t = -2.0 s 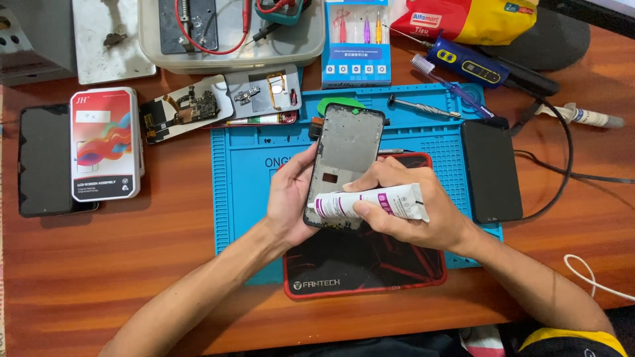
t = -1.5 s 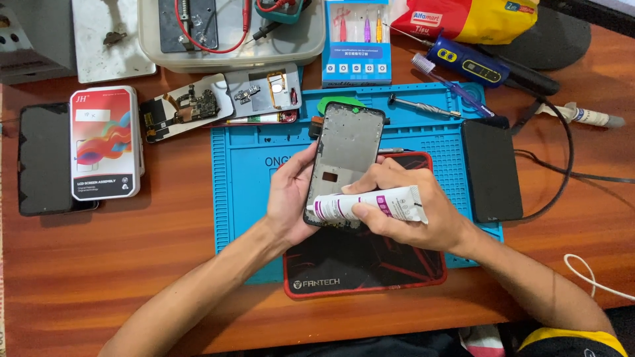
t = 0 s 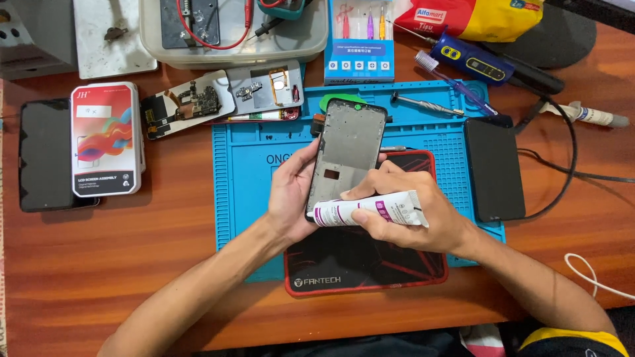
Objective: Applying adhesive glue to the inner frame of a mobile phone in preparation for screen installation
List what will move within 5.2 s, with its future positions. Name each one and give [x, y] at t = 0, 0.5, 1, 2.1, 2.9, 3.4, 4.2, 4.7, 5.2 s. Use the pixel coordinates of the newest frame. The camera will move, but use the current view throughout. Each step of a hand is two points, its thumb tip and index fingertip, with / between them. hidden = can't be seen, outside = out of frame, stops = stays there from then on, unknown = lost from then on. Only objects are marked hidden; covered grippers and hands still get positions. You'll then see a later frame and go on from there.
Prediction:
grey phone inner frame: [345, 164] [345, 163] [346, 162] [348, 163] [348, 163] [347, 178] [337, 222] [333, 218] [334, 216]
white and purple glue tube: [368, 210] [368, 210] [369, 210] [375, 212] [370, 211] [432, 133] [428, 156] [386, 200] [380, 201]
left hand: [312, 142]/[343, 144] [319, 139]/[356, 139] [314, 144]/[346, 143] [315, 145]/[343, 144] [315, 144]/[344, 147] [310, 141]/[367, 144] [332, 150]/[386, 176] [329, 151]/[375, 161] [326, 151]/[369, 160]
right hand: [352, 218]/[348, 203] [353, 219]/[346, 202] [355, 219]/[346, 202] [357, 221]/[349, 209] [354, 220]/[344, 204] [429, 128]/[425, 115] [418, 153]/[409, 139] [376, 207]/[364, 189] [367, 206]/[356, 187]

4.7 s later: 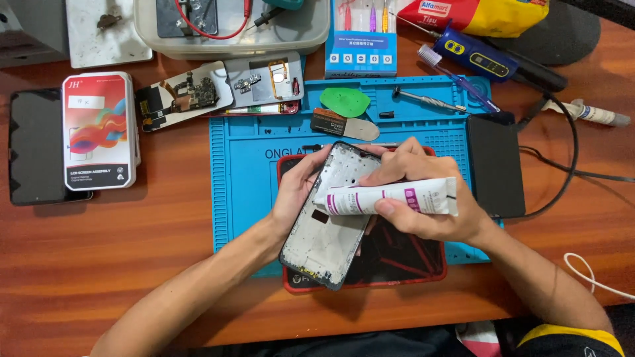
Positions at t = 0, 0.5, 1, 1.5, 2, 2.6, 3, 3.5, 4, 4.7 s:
white and purple glue tube: [389, 198] [383, 199] [400, 166] [397, 169] [395, 170] [393, 173] [391, 174] [392, 177] [391, 179] [389, 183]
left hand: [330, 147]/[377, 157] [327, 147]/[370, 157] [322, 145]/[371, 151] [320, 149]/[348, 160] [323, 149]/[351, 162] [321, 149]/[351, 160] stops
right hand: [378, 205]/[366, 187] [369, 204]/[358, 185] [388, 163]/[385, 152] [385, 168]/[382, 157] [385, 168]/[379, 156] [382, 173]/[376, 156] [380, 176]/[374, 159] [381, 177]/[373, 162] [379, 178]/[371, 164] [378, 183]/[370, 166]

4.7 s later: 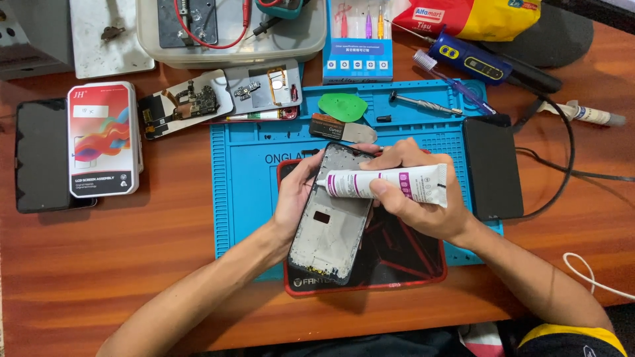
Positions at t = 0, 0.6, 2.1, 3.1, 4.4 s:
white and purple glue tube: [385, 184] [385, 184] [383, 185] [381, 191] [415, 153]
left hand: [319, 152]/[349, 159] [318, 152]/[347, 157] [321, 156]/[342, 150] [318, 158]/[338, 149] [334, 153]/[367, 159]
right hand: [374, 184]/[367, 168] [376, 182]/[368, 168] [372, 183]/[366, 165] [371, 187]/[363, 171] [410, 145]/[404, 127]

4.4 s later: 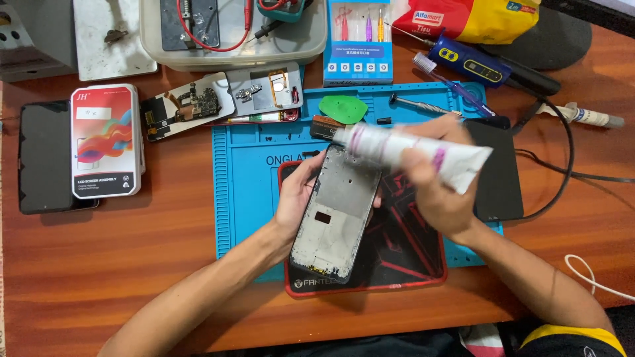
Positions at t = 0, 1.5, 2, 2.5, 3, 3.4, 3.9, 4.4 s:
grey phone inner frame: [336, 213] [346, 209] [350, 216] [349, 217] [350, 218] [351, 217] [353, 217] [357, 217]
white and purple glue tube: [415, 154] [411, 136] [401, 165] stops
left hand: [335, 154]/[367, 160] [309, 134]/[373, 152] [328, 145]/[379, 142] stops
right hand: [410, 147]/[404, 129] [400, 143]/[397, 122] [390, 173]/[391, 151] [387, 177]/[384, 153] [387, 174]/[384, 150] [387, 174]/[383, 152] [387, 170]/[383, 150] [388, 168]/[385, 149]

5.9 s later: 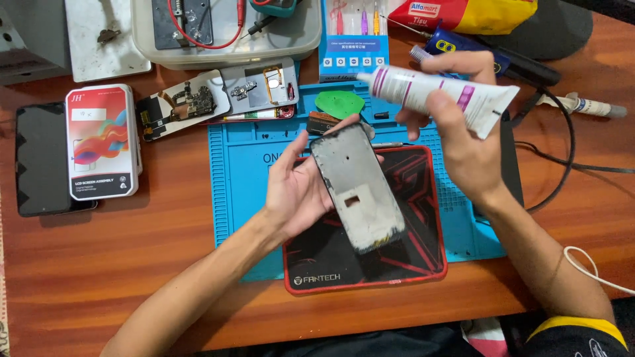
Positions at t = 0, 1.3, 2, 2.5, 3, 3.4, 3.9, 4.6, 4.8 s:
grey phone inner frame: [357, 188] [370, 172] [365, 169] [367, 169] stops
white and purple glue tube: [440, 96] [386, 114] [378, 175] [373, 179] stops
left hand: [306, 130]/[362, 123] [321, 136]/[362, 139] [312, 129]/[365, 125] [315, 131]/[365, 126] stops
right hand: [432, 93]/[433, 69] [375, 145]/[370, 119] [371, 183]/[363, 166] [364, 187]/[355, 170] [364, 188]/[354, 172] [364, 188]/[354, 172] [364, 189]/[353, 173] [363, 191]/[353, 177] [363, 193]/[354, 180]

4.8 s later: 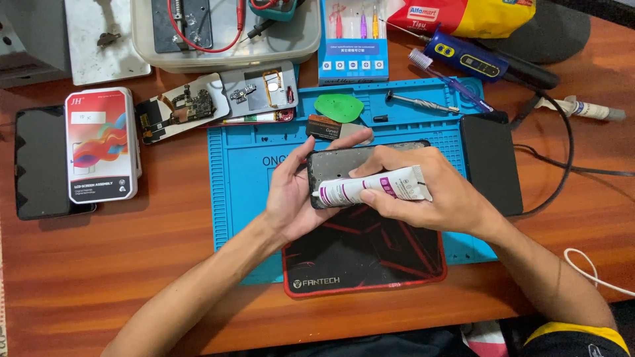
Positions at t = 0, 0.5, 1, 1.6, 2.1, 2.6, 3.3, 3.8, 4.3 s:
right hand: [363, 198]/[354, 185] [363, 198]/[354, 185] [364, 199]/[354, 186] [364, 197]/[356, 185] [363, 200]/[354, 187] [362, 203]/[355, 190] [364, 205]/[358, 194] stops

